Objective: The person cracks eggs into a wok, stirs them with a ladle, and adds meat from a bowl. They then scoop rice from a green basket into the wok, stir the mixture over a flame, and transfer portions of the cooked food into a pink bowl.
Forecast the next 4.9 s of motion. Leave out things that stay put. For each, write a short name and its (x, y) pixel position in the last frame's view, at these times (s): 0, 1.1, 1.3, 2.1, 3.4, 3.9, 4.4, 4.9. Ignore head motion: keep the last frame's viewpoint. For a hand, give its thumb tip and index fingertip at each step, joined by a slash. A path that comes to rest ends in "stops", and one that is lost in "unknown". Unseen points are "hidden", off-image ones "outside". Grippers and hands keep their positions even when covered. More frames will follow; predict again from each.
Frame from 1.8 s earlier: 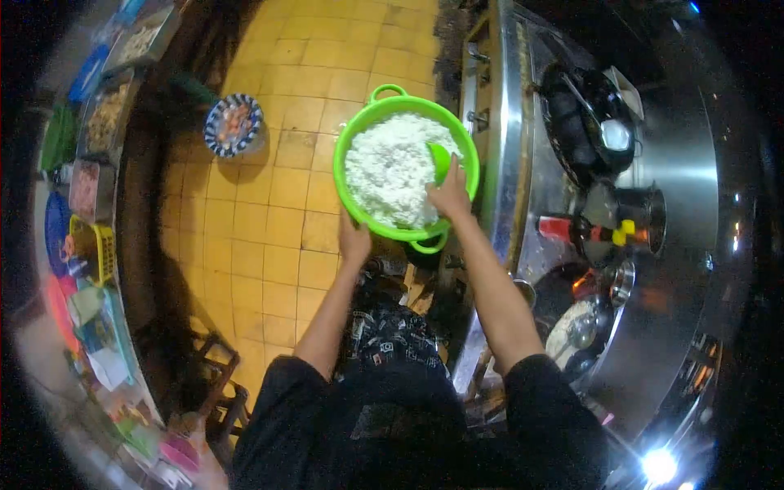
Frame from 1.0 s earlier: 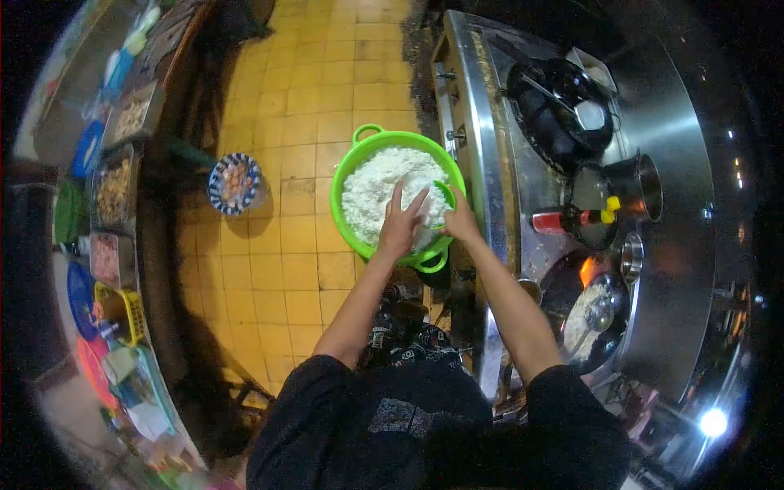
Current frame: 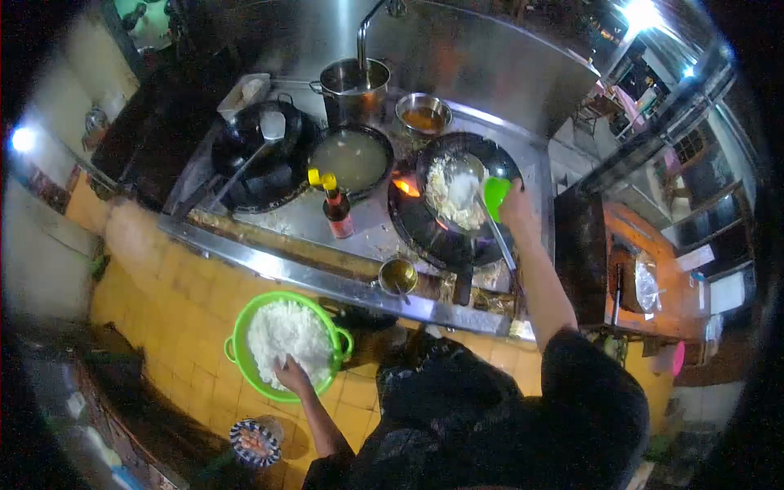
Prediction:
small green plastic scoop: (496, 195) (287, 339) stops
long-handled steel ladle: (494, 227) (521, 222) (497, 222) (500, 159) (515, 172) (516, 171) (511, 159) (503, 156)
left hand: (286, 356)/(271, 359) (301, 342)/(286, 333) (314, 340)/(300, 332) (335, 355)/(328, 351) (420, 306)/(414, 300) (419, 322)/(408, 312) (420, 335)/(408, 326) (426, 325)/(416, 316)
right hand: (494, 205)/(501, 187) (539, 275)/(549, 261) (517, 285)/(521, 274) (531, 98)/(523, 105) (558, 124)/(552, 136) (544, 144)/(537, 154) (560, 112)/(550, 124) (540, 107)/(536, 116)

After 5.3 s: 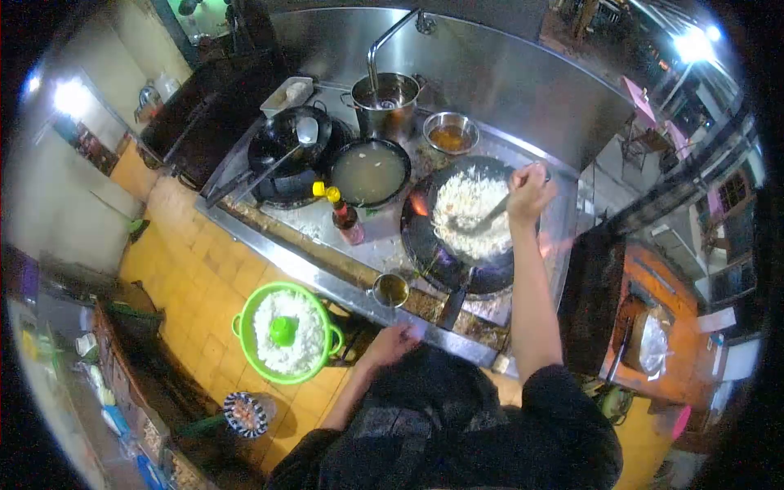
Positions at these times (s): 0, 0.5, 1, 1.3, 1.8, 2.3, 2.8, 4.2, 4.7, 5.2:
long-handled steel ladle: (494, 214) (503, 233) (504, 260) (508, 296) (505, 292) (540, 281) (513, 235) (515, 217) (512, 212) (488, 200)
black single-handled wok: (474, 212) (481, 211) (486, 223) (483, 241) (491, 257) (487, 243) (483, 217) (473, 218) stops
left hand: (416, 336)/(414, 327) (451, 322)/(442, 307) (478, 307)/(480, 313) (474, 309)/(468, 314) (474, 354)/(470, 361) (469, 338)/(466, 344) (449, 314)/(439, 303) (408, 332)/(405, 325) (407, 335)/(405, 323) (392, 349)/(388, 332)
right hand: (533, 157)/(524, 165) (534, 215)/(521, 216) (520, 321)/(523, 303) (551, 360)/(544, 329) (533, 363)/(533, 334) (557, 357)/(567, 328) (542, 281)/(541, 267) (563, 162)/(553, 172) (553, 175)/(544, 185) (542, 147)/(534, 158)

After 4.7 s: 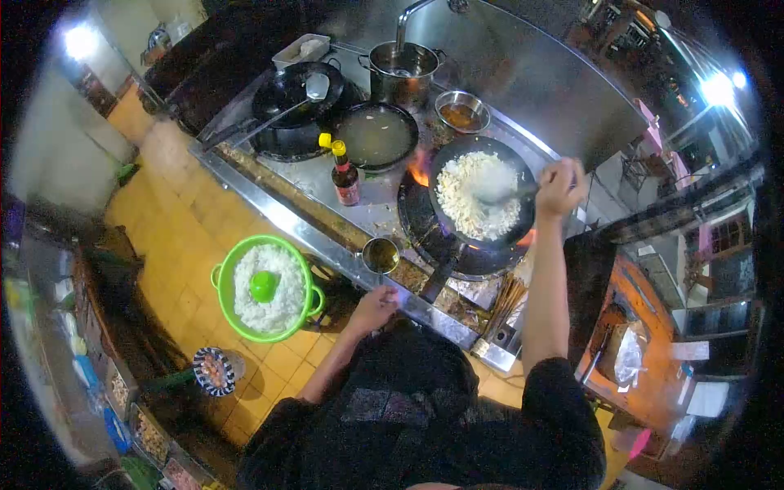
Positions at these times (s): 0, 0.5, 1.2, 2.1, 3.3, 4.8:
long-handled steel ladle: (523, 191) (501, 175) (498, 177) (523, 198) (496, 275) (500, 226)
black single-handled wok: (481, 192) (481, 192) (481, 192) (484, 188) (488, 220) (488, 195)
left hand: (394, 303)/(393, 291) (377, 315)/(375, 298) (388, 310)/(386, 294) (434, 294)/(425, 276) (462, 313)/(457, 317) (450, 281)/(449, 286)
right hand: (569, 163)/(559, 172) (563, 135)/(553, 144) (545, 138)/(537, 143) (556, 201)/(546, 206) (528, 353)/(526, 324) (495, 280)/(501, 283)

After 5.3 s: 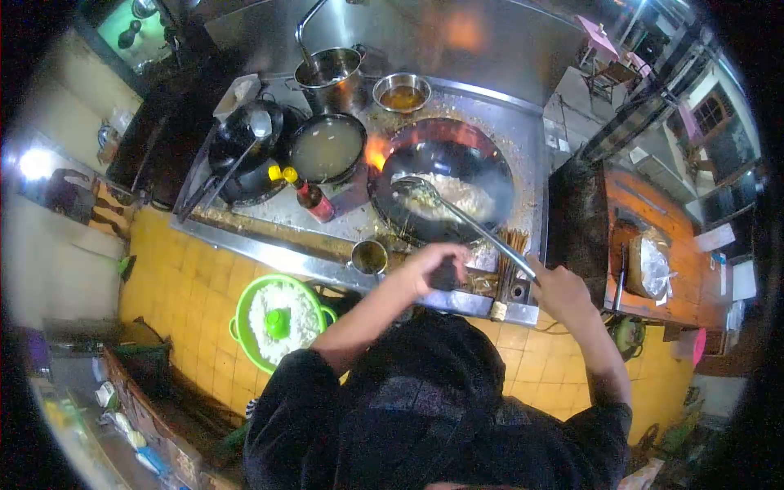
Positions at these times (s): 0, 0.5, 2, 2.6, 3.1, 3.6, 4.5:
long-handled steel ladle: (472, 223) (486, 226) (476, 231) (494, 199) (474, 214) (475, 229) (595, 442)
black single-handled wok: (445, 184) (444, 185) (443, 182) (447, 162) (446, 162) (445, 163) (440, 165)
left hand: (459, 251)/(456, 258) (454, 281)/(450, 286) (467, 276)/(462, 285) (439, 257)/(438, 262) (442, 258)/(438, 258) (439, 258)/(435, 259) (422, 278)/(421, 266)
right hand: (539, 284)/(536, 260) (539, 285)/(531, 257) (533, 295)/(525, 265) (513, 265)/(517, 234) (476, 258)/(481, 249) (472, 270)/(472, 267) (543, 484)/(557, 465)

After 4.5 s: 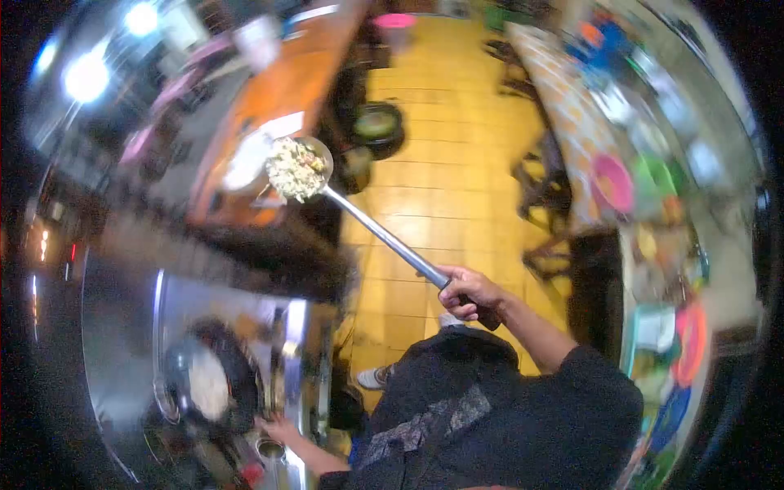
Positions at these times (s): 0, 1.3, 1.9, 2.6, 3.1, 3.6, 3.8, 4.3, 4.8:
long-handled steel ladle: (380, 233) (504, 180) (200, 367) (193, 385) (193, 398) (213, 386) (194, 385) (195, 394) (158, 423)
left hand: (264, 422)/(262, 417) (290, 427)/(289, 418) (299, 422)/(303, 420) (251, 409)/(258, 413) (210, 406)/(214, 410) (240, 409)/(245, 411) (250, 415)/(255, 418) (253, 409)/(260, 409) (269, 466)/(274, 461)
right hand: (449, 300)/(425, 278) (524, 253)/(519, 232) (230, 360)/(215, 354) (219, 360)/(206, 359) (208, 368)/(196, 370) (238, 362)/(225, 364) (222, 357)/(205, 354) (205, 376)/(210, 375) (123, 405)/(135, 409)

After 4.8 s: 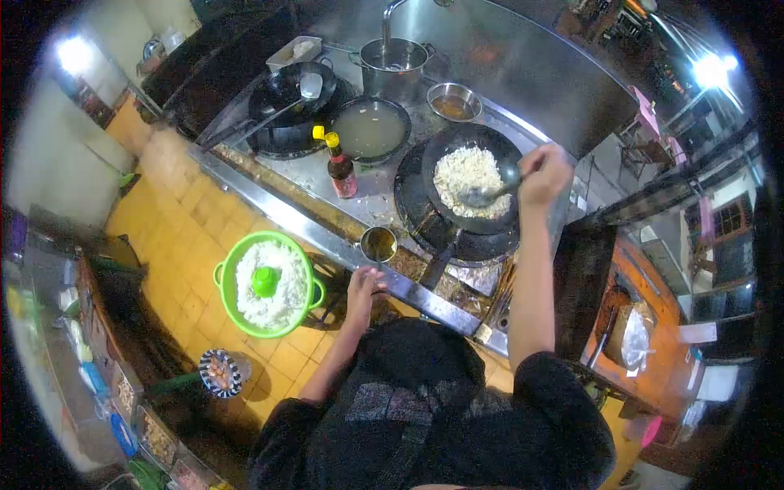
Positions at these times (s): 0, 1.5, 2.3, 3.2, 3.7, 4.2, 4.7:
long-handled steel ladle: (502, 190) (504, 219) (501, 247) (579, 386) outside outside outside
left hand: (373, 271)/(374, 269) (376, 294)/(376, 290) (381, 297)/(383, 295) (447, 344)/(444, 344) (472, 370)/(467, 368) (501, 419)/(496, 414) (492, 416)/(486, 412)
right hand: (545, 144)/(530, 158) (509, 281)/(515, 267) (489, 296)/(485, 299) (527, 422)/(532, 415) outside outside outside

